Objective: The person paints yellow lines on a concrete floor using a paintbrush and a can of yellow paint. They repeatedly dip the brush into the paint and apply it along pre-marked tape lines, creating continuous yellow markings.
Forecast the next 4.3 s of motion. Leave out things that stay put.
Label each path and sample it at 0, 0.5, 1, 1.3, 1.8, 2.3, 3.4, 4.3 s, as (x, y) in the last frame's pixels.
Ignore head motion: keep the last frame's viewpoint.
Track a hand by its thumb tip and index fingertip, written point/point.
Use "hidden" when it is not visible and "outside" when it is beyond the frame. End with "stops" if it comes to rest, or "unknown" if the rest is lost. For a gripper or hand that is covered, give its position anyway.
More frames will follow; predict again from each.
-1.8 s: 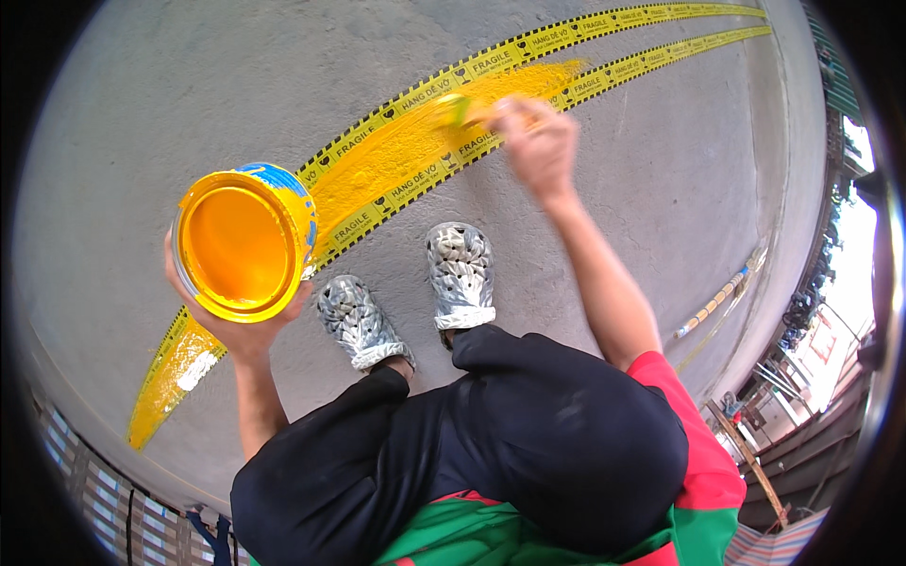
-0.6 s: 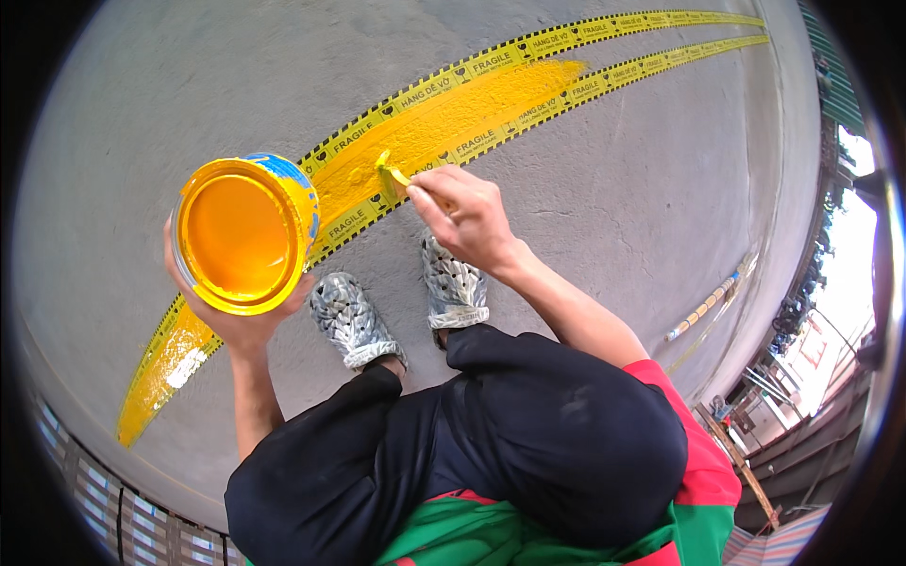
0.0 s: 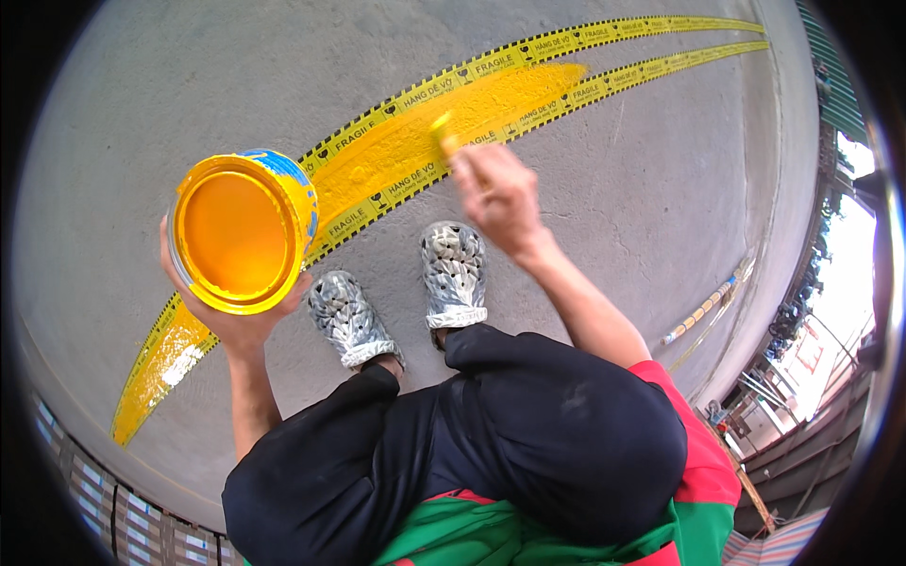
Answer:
open can of yellow paint: (242, 231) (241, 232) (246, 230) (241, 233) (246, 227) (246, 232) (232, 209) outside
wooden-handled paintbrush: (453, 147) (537, 107) (538, 115) (540, 111) (471, 129) (459, 141) (651, 67) hidden
left hand: (300, 270)/(177, 211) (296, 270)/(175, 213) (297, 267)/(178, 209) (297, 270)/(176, 212) (301, 266)/(177, 209) (308, 274)/(176, 213) (294, 242)/(175, 184) (456, 76)/outside
right hand: (464, 161)/(460, 155) (559, 101)/(553, 100) (548, 111)/(544, 109) (553, 108)/(549, 105) (506, 114)/(499, 112) (488, 128)/(483, 126) (683, 75)/(678, 70) unknown

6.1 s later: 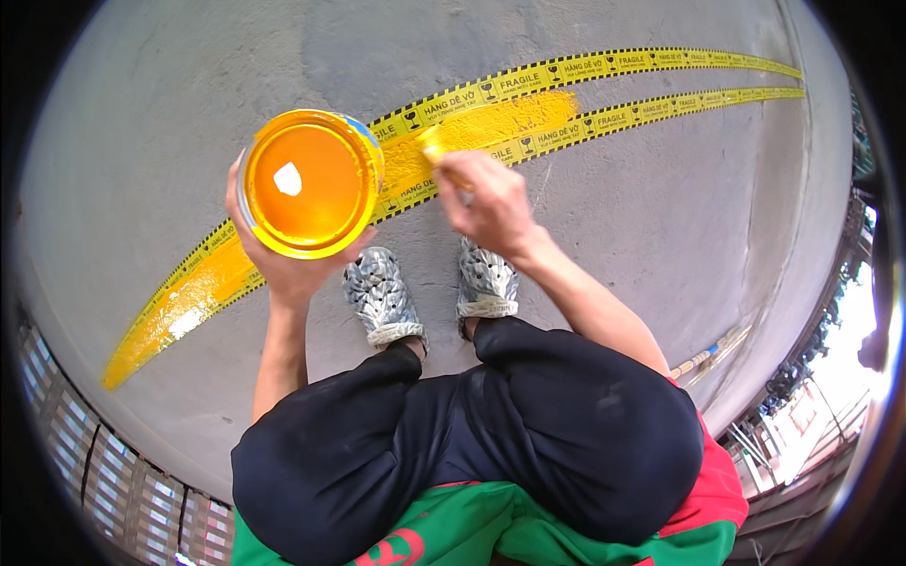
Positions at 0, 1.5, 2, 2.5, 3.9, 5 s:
open can of yellow paint: (310, 184) (279, 187) (281, 185) stops
wooden-handled paintbrush: (440, 158) (366, 197) (580, 108) (651, 103) (610, 99) (492, 158)
left hand: (369, 226)/(252, 157) (340, 223)/(211, 169) (340, 221)/(213, 168) (331, 219)/(217, 164) (338, 221)/(216, 163) (342, 221)/(218, 161)
right hand: (456, 171)/(453, 160) (385, 193)/(386, 185) (575, 120)/(574, 110) (654, 101)/(652, 100) (621, 100)/(618, 97) (489, 163)/(504, 171)

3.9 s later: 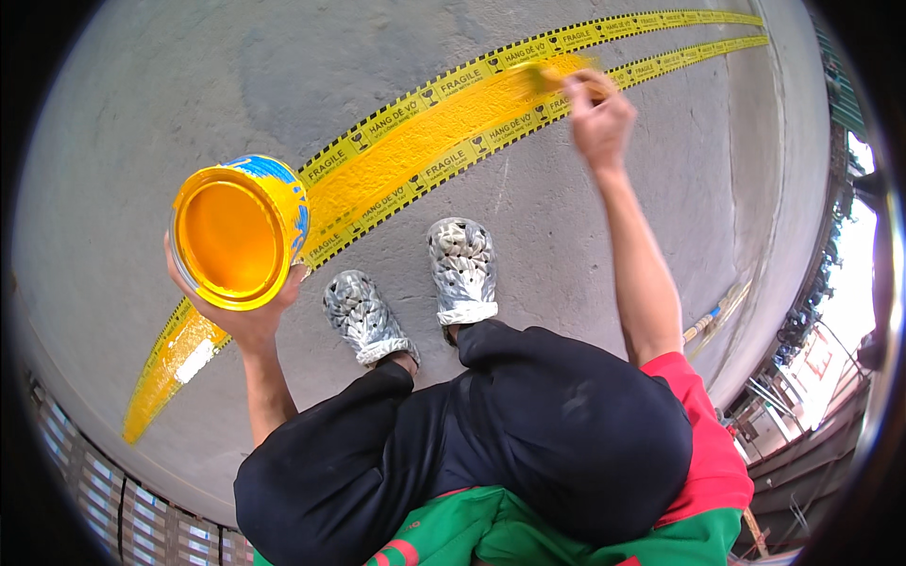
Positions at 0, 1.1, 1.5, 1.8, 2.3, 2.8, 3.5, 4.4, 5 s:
open can of yellow paint: (241, 232) (242, 230) (233, 237) (235, 236) (226, 243) (222, 243) (235, 209) (225, 122) (576, 18)
wooden-handled paintbrush: (558, 81) (442, 165) (576, 94) (407, 178) (566, 70) (443, 131) (560, 85) (623, 58) (587, 85)
left hand: (297, 258)/(175, 225) (300, 257)/(176, 223) (292, 262)/(170, 232) (290, 261)/(175, 230) (289, 267)/(165, 241) (289, 265)/(166, 241) (297, 242)/(174, 195) (329, 167)/(113, 145) (620, 84)/outside
right hand: (568, 79)/(566, 76) (439, 171)/(456, 176) (572, 88)/(580, 101) (413, 182)/(430, 191) (550, 80)/(551, 85) (455, 133)/(460, 127) (573, 87)/(572, 82) (630, 56)/(623, 53) (573, 86)/(564, 83)

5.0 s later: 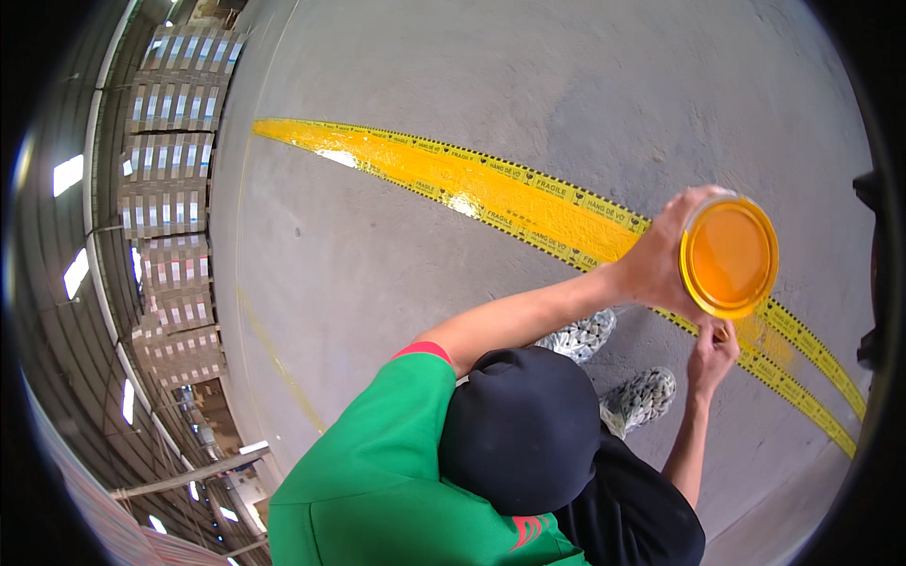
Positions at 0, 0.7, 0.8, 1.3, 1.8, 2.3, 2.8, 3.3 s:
open can of yellow paint: (728, 256) (715, 292) (715, 293) (716, 302) (707, 324) (716, 308) (689, 291) (671, 259)
wooden-handled paintbrush: (721, 331) (747, 349) (748, 351) (831, 377) (737, 365) (781, 379) (778, 366) (712, 314)
left hand: (715, 324)/(725, 197) (699, 348)/(718, 246) (699, 350)/(719, 246) (701, 354)/(725, 256) (684, 371)/(724, 274) (694, 345)/(733, 259) (674, 334)/(701, 245) (660, 310)/(668, 209)
right hand: (713, 322)/(711, 314) (741, 338)/(742, 327) (743, 338)/(742, 328) (831, 433)/(840, 417) (757, 396)/(771, 389) (812, 412)/(813, 400) (783, 378)/(784, 376) (719, 328)/(722, 322)

